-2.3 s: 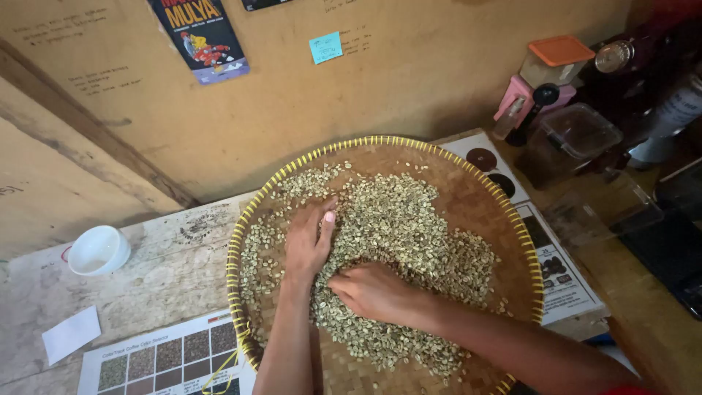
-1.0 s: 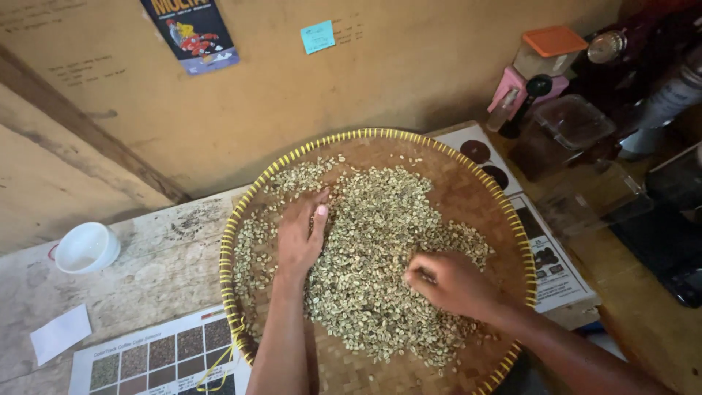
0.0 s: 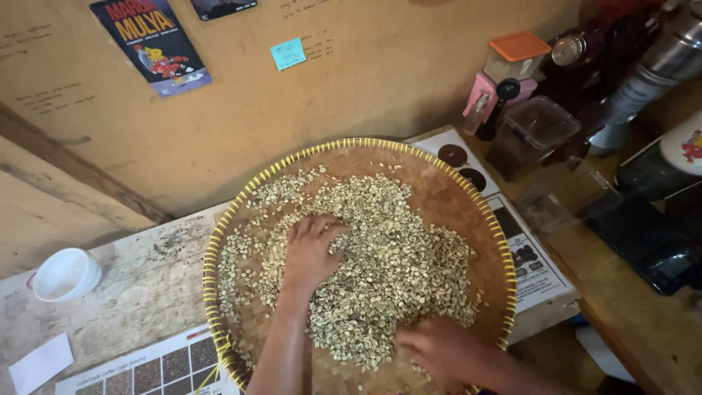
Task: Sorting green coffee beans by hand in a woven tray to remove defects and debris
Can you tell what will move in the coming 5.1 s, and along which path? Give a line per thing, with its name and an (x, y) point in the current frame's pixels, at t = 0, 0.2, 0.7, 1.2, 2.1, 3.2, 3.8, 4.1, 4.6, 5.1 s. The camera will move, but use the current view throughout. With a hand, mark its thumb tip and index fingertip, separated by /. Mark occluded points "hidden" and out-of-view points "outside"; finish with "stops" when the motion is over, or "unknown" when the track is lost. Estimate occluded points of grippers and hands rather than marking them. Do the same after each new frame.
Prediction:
left hand: (339, 247)/(350, 227) (338, 234)/(337, 216) (309, 222)/(306, 205) (318, 225)/(314, 209) (318, 225)/(315, 210) (317, 227)/(317, 215) (317, 229)/(315, 216) (318, 228)/(315, 215) (316, 225)/(314, 212) (312, 227)/(310, 212)
right hand: (400, 351)/(400, 356) (406, 294)/(404, 292) (381, 292)/(374, 277) (384, 269)/(375, 259) (362, 267)/(350, 260) (354, 203)/(351, 201) (341, 227)/(336, 225) (343, 226)/(333, 221) (388, 210)/(380, 222) (485, 224)/(483, 233)

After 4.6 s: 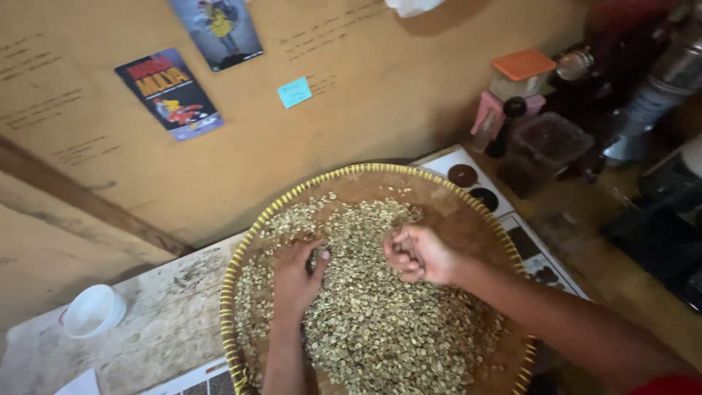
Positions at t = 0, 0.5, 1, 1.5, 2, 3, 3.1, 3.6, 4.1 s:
pile of green coffee beans: (375, 296) (375, 296) (375, 296) (371, 285) (373, 280) (368, 288) stops
left hand: (326, 255)/(323, 242) (322, 257)/(320, 242) (314, 256)/(311, 240) (291, 252)/(295, 242) (271, 254)/(286, 239) (332, 259)/(317, 242) (352, 265)/(339, 245) (308, 251)/(319, 239) (293, 255)/(303, 236)
right hand: (398, 237)/(390, 249) (498, 247)/(497, 257) (588, 182)/(570, 181) outside (330, 363)/(321, 355) (385, 286)/(376, 273) (402, 258)/(399, 233) (428, 261)/(414, 228) (447, 304)/(444, 282)

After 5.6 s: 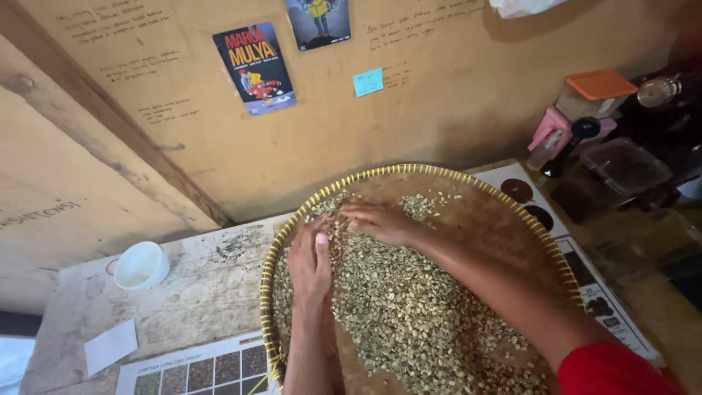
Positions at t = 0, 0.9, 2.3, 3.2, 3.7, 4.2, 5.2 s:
pile of green coffee beans: (400, 294) (404, 300) (415, 294) stops
left hand: (321, 237)/(327, 220) (344, 238)/(344, 219) (342, 238)/(341, 217) stops
right hand: (353, 220)/(340, 209) (446, 305)/(435, 307) (382, 374)/(369, 370) (367, 367)/(364, 356) (366, 371)/(363, 361) (381, 360)/(359, 348) outside

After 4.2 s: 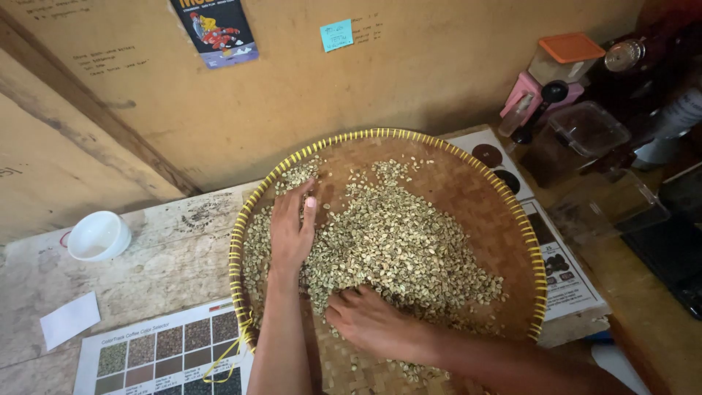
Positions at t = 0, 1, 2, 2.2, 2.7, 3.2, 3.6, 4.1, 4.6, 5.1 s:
pile of green coffee beans: (386, 250) (386, 250) (386, 250) (386, 250) (386, 250) (381, 263) (379, 274) (387, 259) (381, 255) (386, 249)
right hand: (355, 322)/(333, 311) outside (573, 213)/(566, 220) (612, 197)/(612, 201) (469, 269)/(471, 228) (400, 236)/(392, 221) (349, 210)/(342, 200) (372, 331)/(357, 314) (366, 332)/(344, 293) (314, 304)/(306, 285)

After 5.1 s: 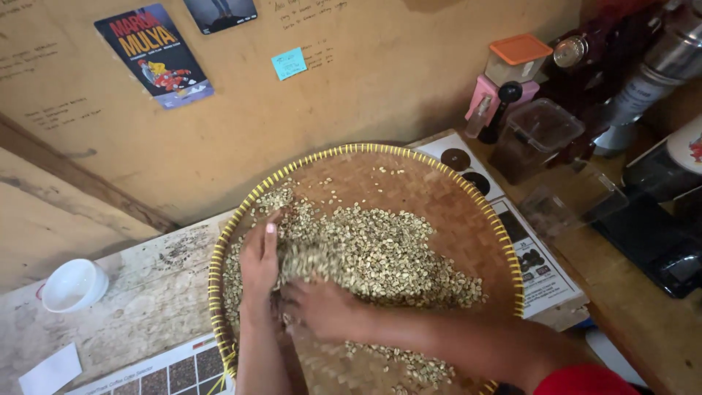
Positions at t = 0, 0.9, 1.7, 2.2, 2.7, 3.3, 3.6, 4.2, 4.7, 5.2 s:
left hand: (269, 226)/(278, 211) (291, 225)/(293, 209) (336, 246)/(343, 232) (324, 235)/(320, 219) (321, 231)/(318, 215) stops
right hand: (295, 327)/(286, 309) (406, 276)/(389, 257) (413, 290)/(411, 251) (389, 327)/(380, 325) (383, 334)/(384, 327) (386, 331)/(385, 329) (382, 332)/(384, 329) (384, 335)/(388, 336) (413, 315)/(414, 327) (425, 281)/(425, 321)

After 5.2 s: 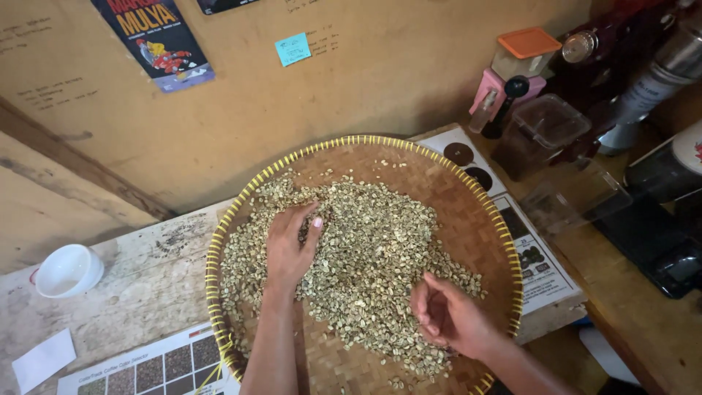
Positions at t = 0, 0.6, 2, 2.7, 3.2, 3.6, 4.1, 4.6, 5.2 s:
right hand: (428, 274)/(427, 313) (414, 297)/(408, 289) (410, 303)/(402, 301) (373, 340)/(370, 345) (371, 339)/(353, 340) (356, 336)/(357, 344) (334, 336)/(329, 347) (354, 333)/(333, 328) (383, 330)/(390, 342)

